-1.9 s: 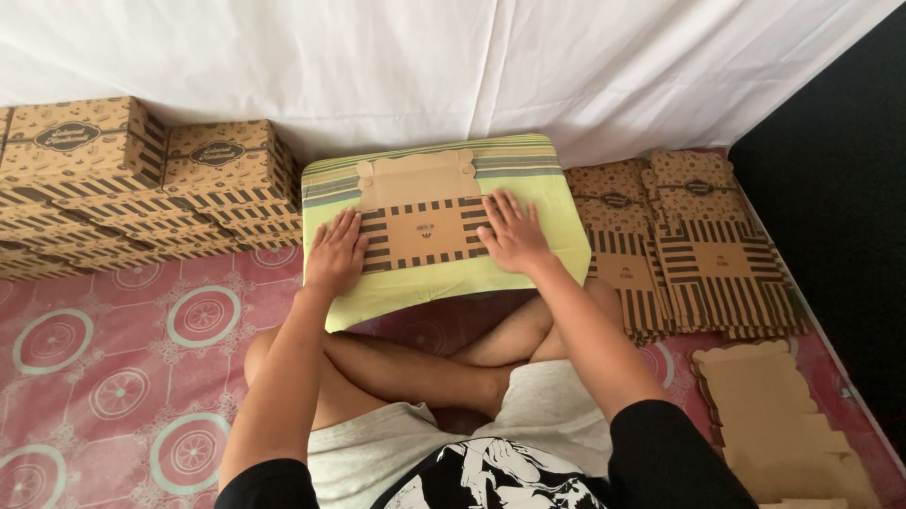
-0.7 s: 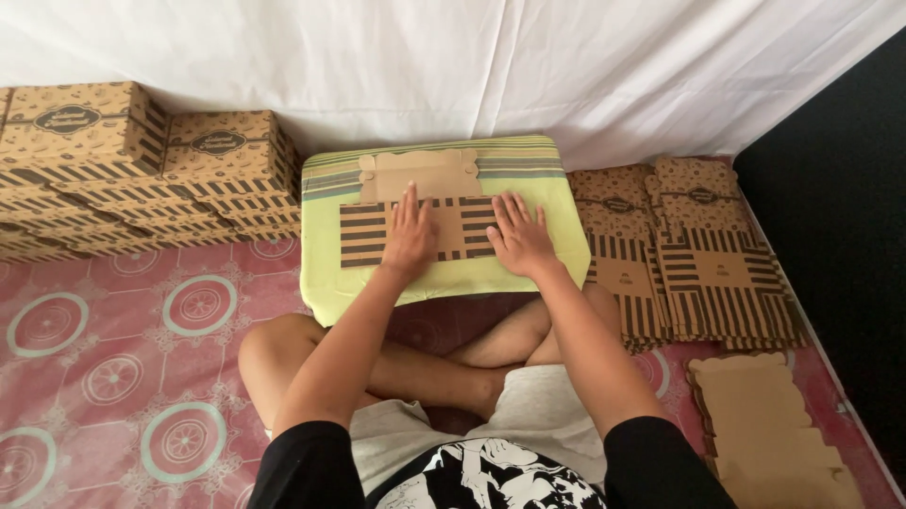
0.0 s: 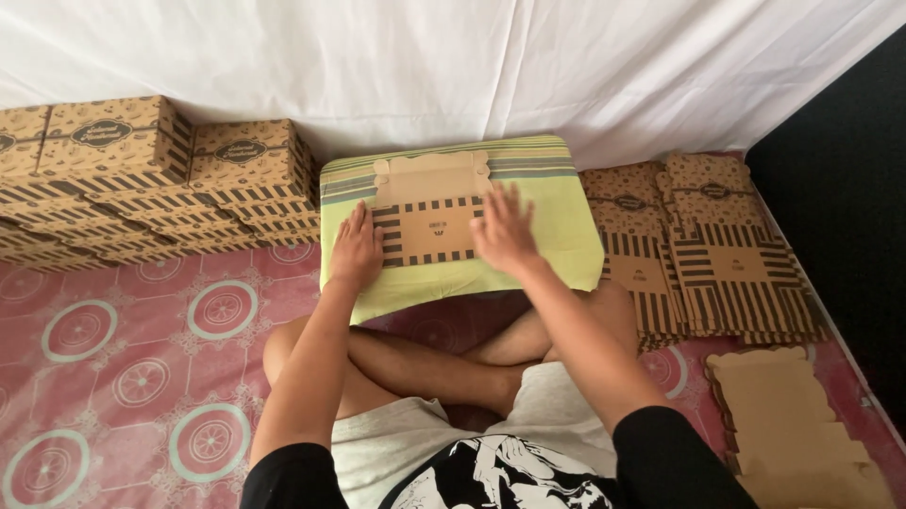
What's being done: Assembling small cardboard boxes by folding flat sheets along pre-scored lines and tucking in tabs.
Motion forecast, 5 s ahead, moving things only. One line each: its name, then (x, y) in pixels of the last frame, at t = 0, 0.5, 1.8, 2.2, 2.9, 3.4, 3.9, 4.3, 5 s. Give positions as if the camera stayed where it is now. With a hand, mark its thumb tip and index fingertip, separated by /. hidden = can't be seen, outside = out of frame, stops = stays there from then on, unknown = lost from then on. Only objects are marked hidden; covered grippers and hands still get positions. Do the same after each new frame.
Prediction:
printed brown cardboard box blank: (435, 213) (436, 214) (432, 222) (435, 219) (432, 220) (434, 218) (437, 223) (436, 227) (427, 246)
left hand: (382, 230)/(369, 209) (379, 233)/(370, 211) (433, 236)/(432, 223) (506, 236)/(494, 213) (388, 238)/(375, 214) (385, 238)/(377, 213) (386, 242)/(371, 217) (367, 294)/(351, 279) (377, 276)/(356, 265)
right hand: (470, 219)/(479, 192) (394, 251)/(397, 218) (491, 236)/(510, 204) (500, 241)/(512, 206) (475, 232)/(500, 202) (420, 246)/(430, 211) (488, 231)/(510, 201) (516, 226)/(531, 226) (447, 325)/(443, 323)

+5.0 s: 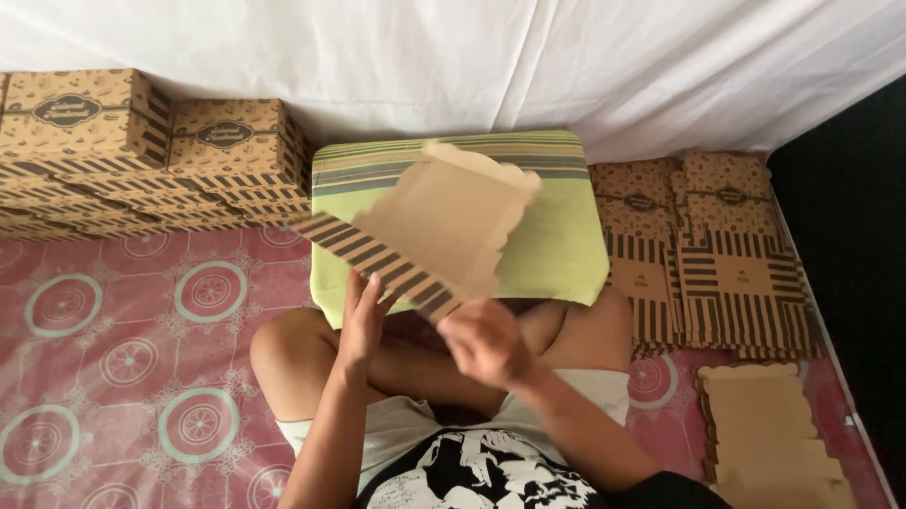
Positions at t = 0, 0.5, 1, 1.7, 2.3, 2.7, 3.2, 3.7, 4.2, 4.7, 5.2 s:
left hand: (379, 268)/(358, 252) (375, 268)/(369, 245) (400, 243)/(364, 216) (442, 234)/(420, 201) (440, 234)/(416, 203) (440, 232)/(414, 200) (438, 231)/(414, 200) (442, 237)/(418, 192) (444, 232)/(418, 196) (443, 231)/(419, 193) (431, 226)/(419, 194)
right hand: (448, 325)/(444, 323) (538, 256)/(575, 230) (487, 239)/(500, 216) (431, 302)/(448, 259) (426, 203)/(454, 172) (450, 260)/(478, 223) (454, 286)/(485, 247) (434, 221)/(458, 188) (455, 288)/(483, 251) (438, 269)/(475, 234) (418, 210)/(450, 172)

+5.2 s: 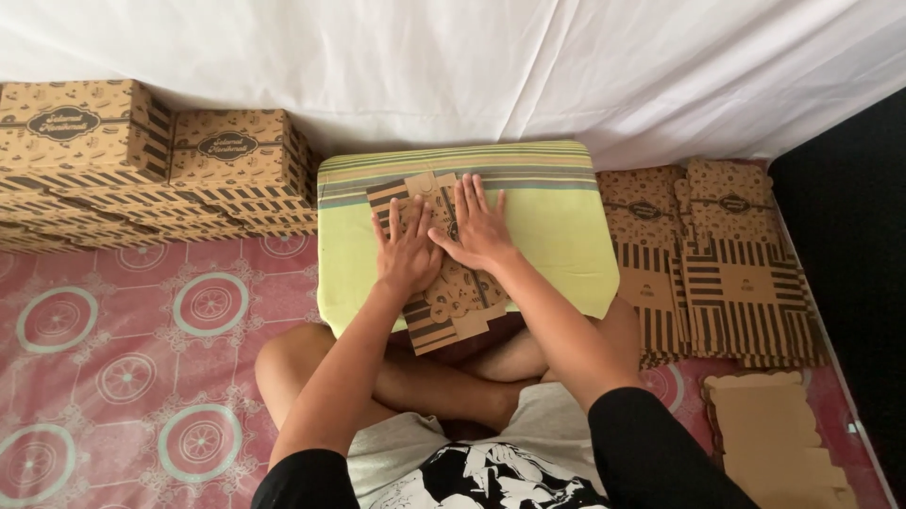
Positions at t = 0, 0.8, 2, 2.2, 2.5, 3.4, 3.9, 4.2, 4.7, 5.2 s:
right hand: (427, 227)/(457, 187) (454, 324)/(485, 272) (455, 331)/(484, 274) (442, 275)/(472, 227) (429, 221)/(458, 181) (477, 346)/(503, 288) (433, 238)/(459, 195) (434, 230)/(457, 190) (463, 307)/(486, 259) (476, 347)/(498, 293)

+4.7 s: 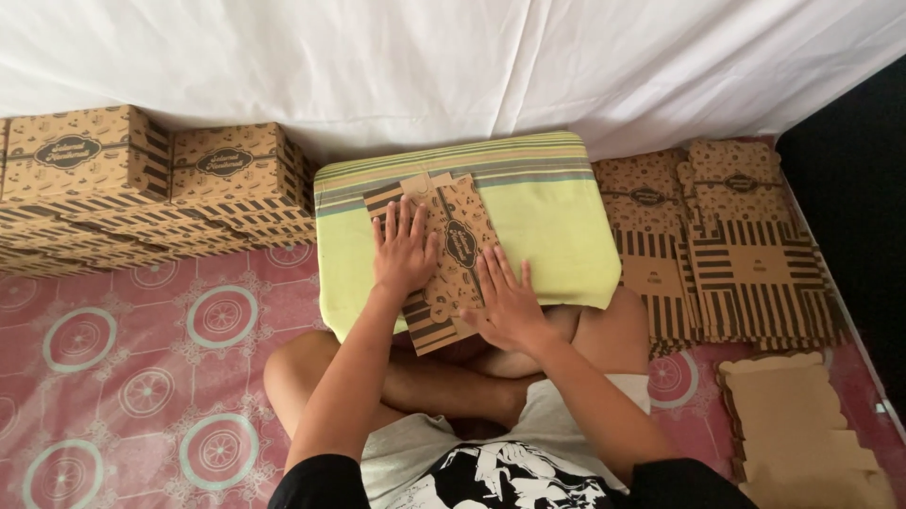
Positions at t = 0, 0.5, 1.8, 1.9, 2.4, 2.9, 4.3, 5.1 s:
left hand: (434, 235)/(421, 207) (433, 234)/(421, 208) (429, 235)/(419, 209) (430, 234)/(419, 208) (430, 237)/(420, 210) (425, 240)/(422, 211) (424, 231)/(409, 207) (414, 245)/(392, 197)
right hand: (458, 309)/(480, 260) (473, 348)/(493, 293) (464, 287)/(481, 244) (471, 311)/(489, 262) (452, 286)/(481, 238) (416, 235)/(442, 190) (465, 333)/(499, 280) (410, 264)/(435, 213)

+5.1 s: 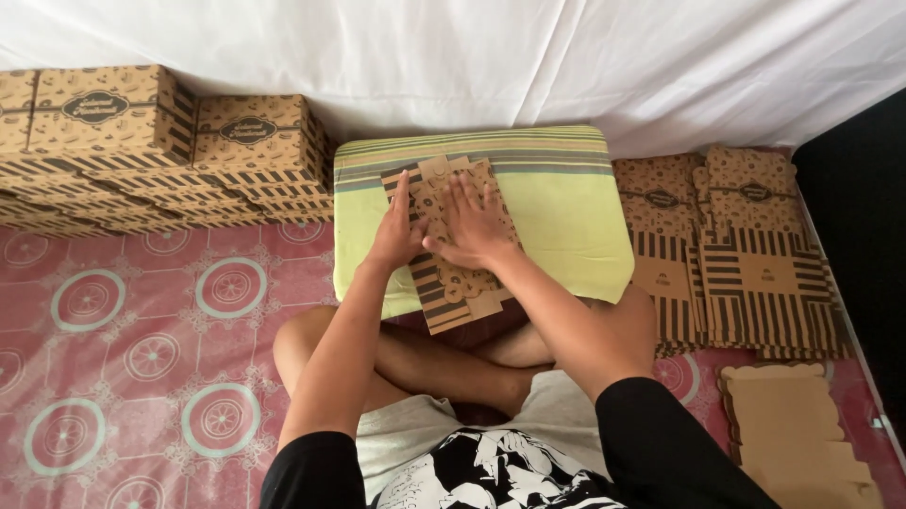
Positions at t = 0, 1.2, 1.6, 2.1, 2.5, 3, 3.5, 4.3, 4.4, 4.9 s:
left hand: (424, 221)/(405, 171) (410, 220)/(409, 169) (409, 224)/(414, 176) (415, 226)/(423, 187) (411, 227)/(421, 189) (410, 225)/(420, 187) (414, 217)/(415, 187) (418, 217)/(397, 180) (417, 218)/(393, 175) (405, 209)/(391, 174)
right hand: (419, 237)/(446, 190) (422, 344)/(423, 272) (460, 332)/(486, 273) (441, 224)/(475, 185) (456, 235)/(493, 200) (430, 327)/(475, 275) (417, 227)/(438, 194) (410, 225)/(425, 184) (410, 225)/(423, 183) (407, 234)/(414, 197)

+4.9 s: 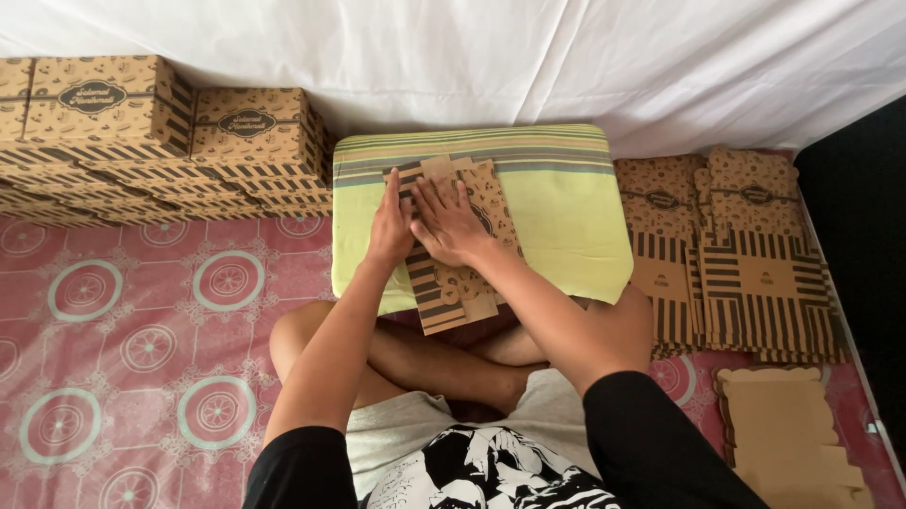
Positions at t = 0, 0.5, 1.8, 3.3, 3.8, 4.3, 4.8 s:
left hand: (406, 205)/(392, 169) (417, 198)/(404, 174) (415, 200)/(404, 180) (409, 213)/(399, 174) (408, 204)/(408, 176) (403, 199)/(406, 174) (416, 215)/(405, 185)
right hand: (408, 230)/(415, 193) (412, 325)/(425, 252) (443, 225)/(479, 183) (409, 246)/(430, 193) (402, 283)/(419, 222) (441, 363)/(440, 293) (491, 315)/(501, 273)

